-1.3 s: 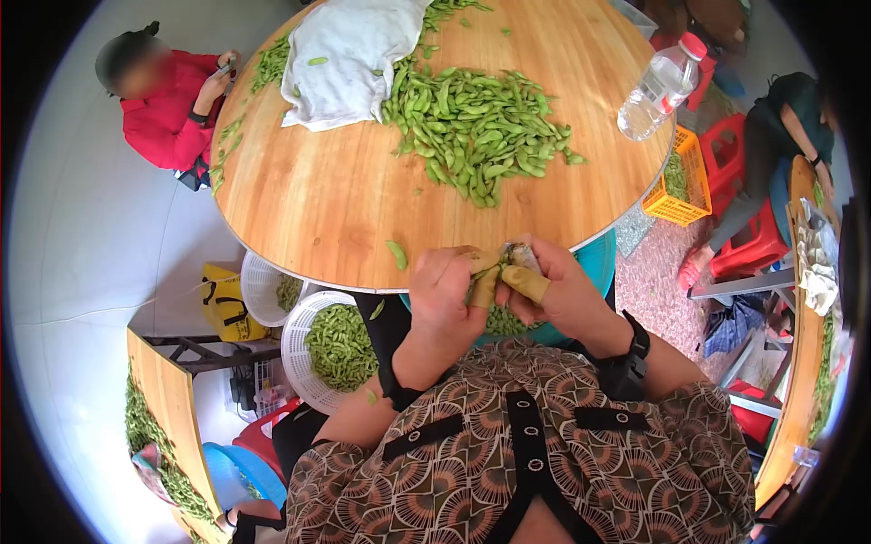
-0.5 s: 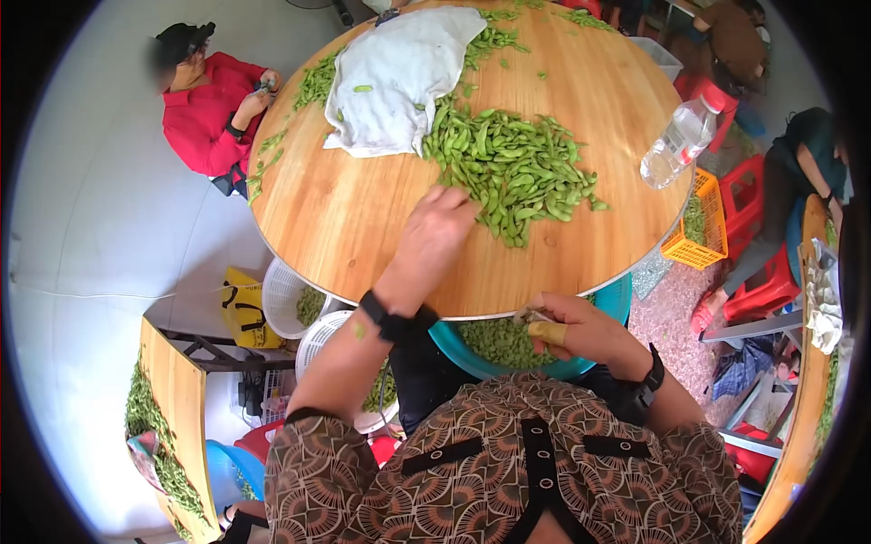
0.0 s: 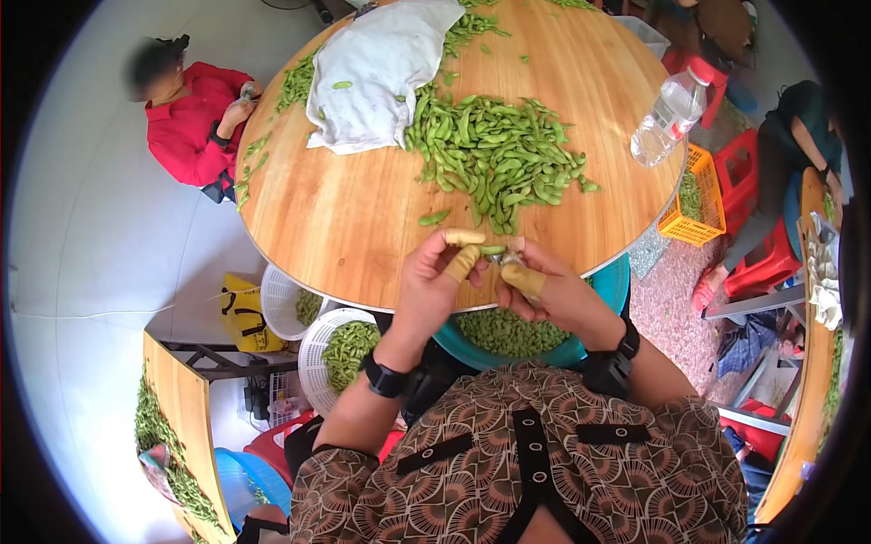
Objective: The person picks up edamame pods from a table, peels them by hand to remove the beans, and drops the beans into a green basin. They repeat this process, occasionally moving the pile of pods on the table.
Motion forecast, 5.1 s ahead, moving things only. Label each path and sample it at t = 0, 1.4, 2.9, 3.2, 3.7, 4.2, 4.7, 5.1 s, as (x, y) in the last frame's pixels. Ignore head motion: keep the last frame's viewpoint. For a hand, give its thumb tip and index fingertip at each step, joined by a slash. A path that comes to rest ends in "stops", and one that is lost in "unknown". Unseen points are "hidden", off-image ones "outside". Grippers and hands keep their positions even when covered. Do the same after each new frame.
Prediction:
small metal peeling tool: (512, 258) (517, 266) (542, 309) (529, 284) (530, 274) (523, 310) (508, 275) (520, 267)
green edamame pod: (490, 250) (494, 262) (514, 274) (502, 276) (519, 284) hidden hidden hidden
green edamame pod: (434, 218) (434, 218) (434, 218) (434, 218) (434, 218) (431, 219) (474, 254) (495, 260)
left hand: (476, 252)/(480, 235) (487, 275)/(494, 258) (498, 284)/(498, 275) (488, 274)/(488, 267) (513, 297)/(517, 283) (414, 246)/(415, 234) (465, 249)/(466, 238) (484, 270)/(490, 254)
right hand: (505, 271)/(493, 268) (513, 274)/(497, 258) (524, 279)/(514, 281) (516, 293)/(511, 284) (529, 289)/(527, 272) (525, 324)/(521, 321) (508, 287)/(497, 287) (519, 278)/(502, 273)

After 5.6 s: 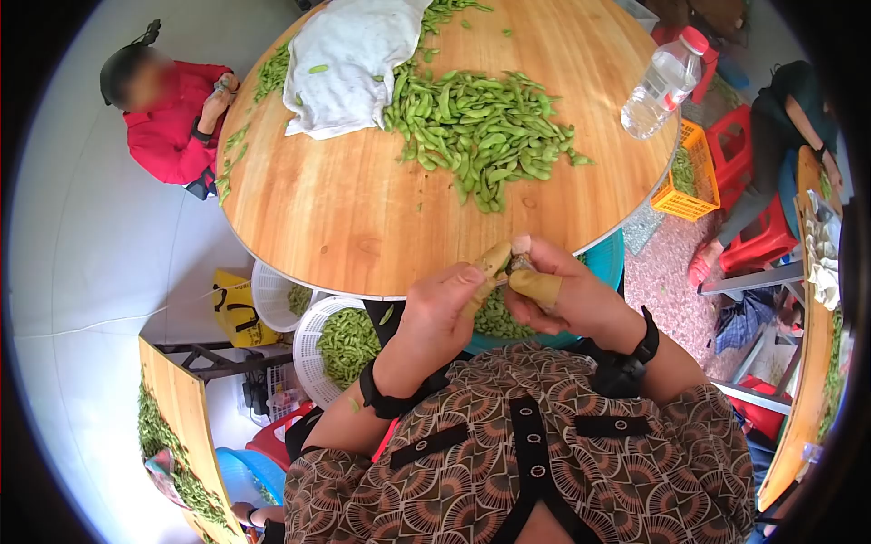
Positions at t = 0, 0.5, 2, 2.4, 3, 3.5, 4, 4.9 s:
small metal peeling tool: (520, 265) (529, 287) (549, 241) (530, 290) (508, 206) (500, 241) (488, 248) (508, 227)
green edamame pod: (501, 272) (496, 251) (479, 261) (265, 245) stops
green edamame pod: hidden hidden hidden hidden hidden (418, 178) (423, 173) (484, 222)
left hand: (483, 281)/(494, 253) (492, 265)/(484, 252) (465, 276)/(464, 253) (484, 272)/(476, 239) (421, 164)/(432, 152) (407, 193)/(405, 176) (423, 178)/(411, 169) (479, 245)/(480, 204)
right hand: (514, 273)/(495, 267) (510, 258)/(498, 264) (542, 265)/(534, 261) (531, 310)/(525, 308) (500, 218)/(492, 224) (501, 254)/(489, 249) (487, 259)/(477, 256) (506, 240)/(488, 229)

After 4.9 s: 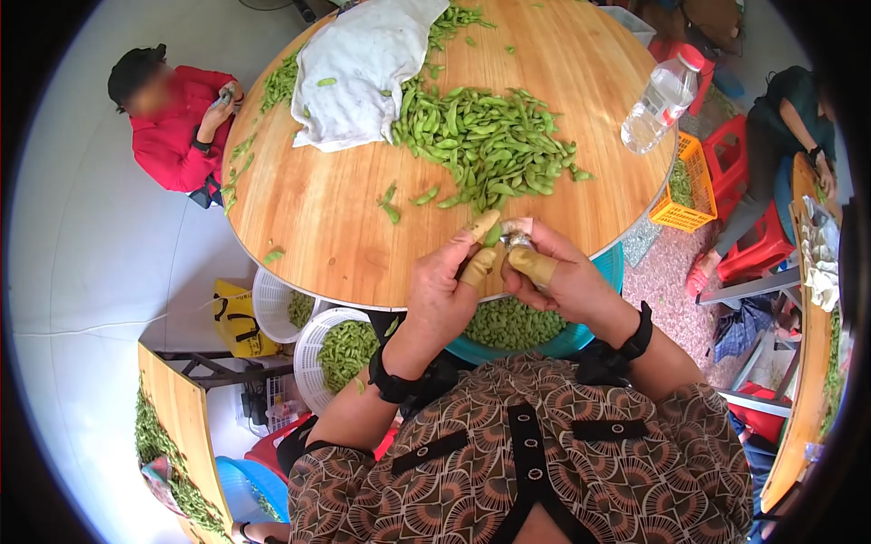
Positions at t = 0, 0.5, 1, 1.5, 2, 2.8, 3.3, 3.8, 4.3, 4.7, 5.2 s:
small metal peeling tool: (516, 239) (538, 299) (522, 274) (551, 257) (537, 291) (525, 268) (524, 272) (535, 300) (549, 286) (558, 299) (592, 299)
green edamame pod: (493, 235) (504, 271) (500, 270) (509, 279) (458, 315) hidden hidden hidden hidden hidden hidden
green edamame pod: (391, 212) (391, 212) (391, 212) (391, 212) (391, 212) (439, 241) (501, 273) (519, 303) (537, 295) (451, 341) hidden
thin green edamame pod: (389, 193) (389, 193) (389, 193) (389, 193) (389, 193) (443, 285) hidden hidden hidden hidden hidden
left hand: (488, 257)/(489, 218) (493, 285)/(509, 263) (487, 273)/(490, 267) (496, 296)/(498, 272) (450, 326)/(457, 302) (437, 247)/(437, 240) (484, 279)/(488, 270) (502, 311)/(511, 298) (516, 302)/(517, 292) (453, 348)/(455, 336) (475, 331)/(477, 324)
right hand: (514, 252)/(497, 241) (521, 279)/(505, 283) (517, 283)/(506, 281) (529, 273)/(532, 262) (527, 307)/(527, 301) (523, 274)/(523, 268) (524, 285)/(511, 267) (532, 299)/(520, 303) (536, 295)/(532, 286) (549, 312)/(548, 305) (582, 304)/(571, 304)

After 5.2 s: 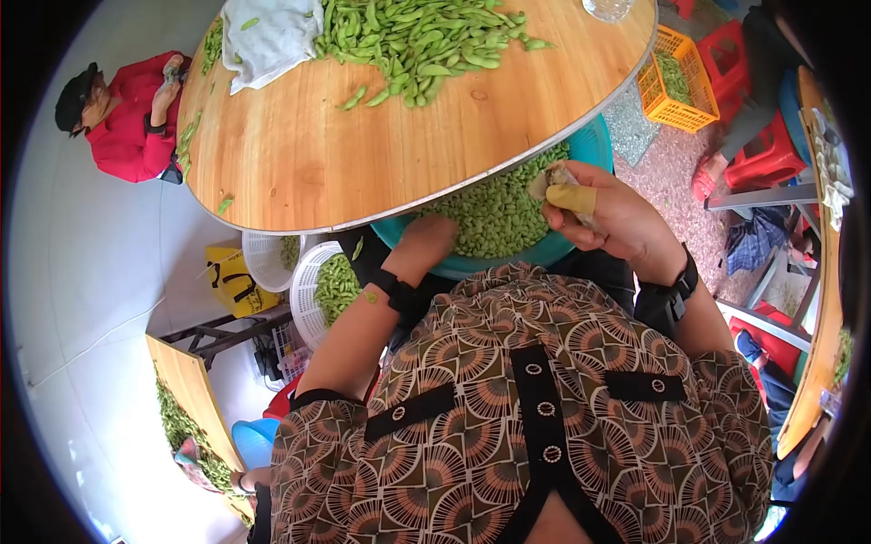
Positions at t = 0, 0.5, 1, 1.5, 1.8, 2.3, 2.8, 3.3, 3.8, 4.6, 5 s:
small metal peeling tool: (565, 184) (506, 208) (465, 167) (462, 173) (443, 148) (436, 115) (428, 108) (444, 133) (473, 181) (477, 174) (474, 143)
thin green edamame pod: hidden (466, 218) (426, 172) hidden hidden hidden hidden hidden hidden hidden hidden
green edamame pod: (354, 98) (354, 98) (354, 98) (354, 98) (354, 96) (412, 117) (399, 116) (426, 148) (440, 152) (442, 148) (440, 163)
left hand: (449, 242)/(450, 233) (457, 231)/(463, 215) (428, 186)/(426, 177) (307, 221)/(305, 204) (346, 102)/(340, 95) (397, 149)/(405, 110) (384, 138)/(389, 101) (399, 167)/(409, 112) (423, 166)/(435, 137) (420, 164)/(422, 147) (424, 166)/(434, 160)
right hand: (551, 190)/(538, 192) (503, 217)/(483, 219) (464, 178)/(456, 164) (464, 170)/(448, 186) (449, 148)/(434, 161) (432, 128)/(417, 125) (429, 124)/(413, 122) (439, 146)/(412, 143) (452, 155)/(433, 157) (456, 155)/(442, 161) (450, 172)/(451, 153)

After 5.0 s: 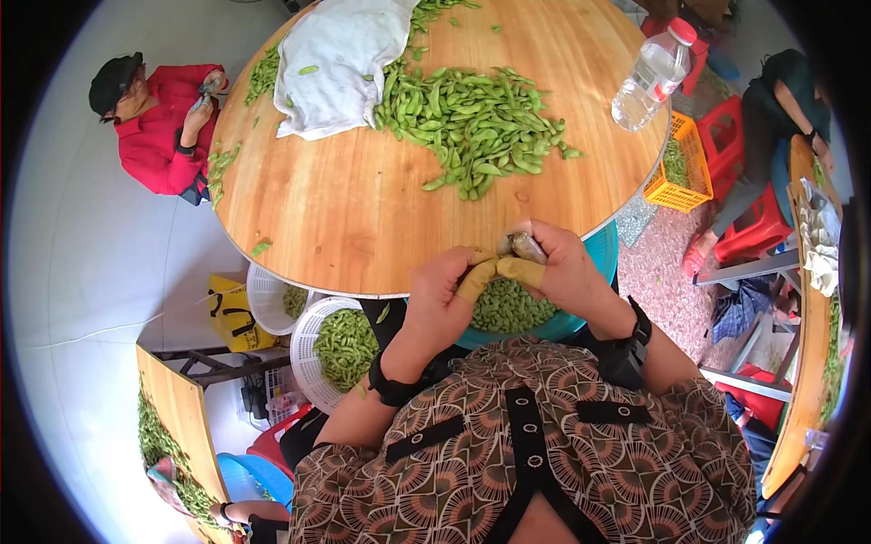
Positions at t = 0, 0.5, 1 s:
small metal peeling tool: (524, 246) (523, 250) (529, 276)
left hand: (487, 262)/(493, 257) (486, 269)/(485, 264) (434, 304)/(425, 302)
right hand: (503, 268)/(504, 251) (503, 262)/(500, 254) (515, 298)/(514, 298)

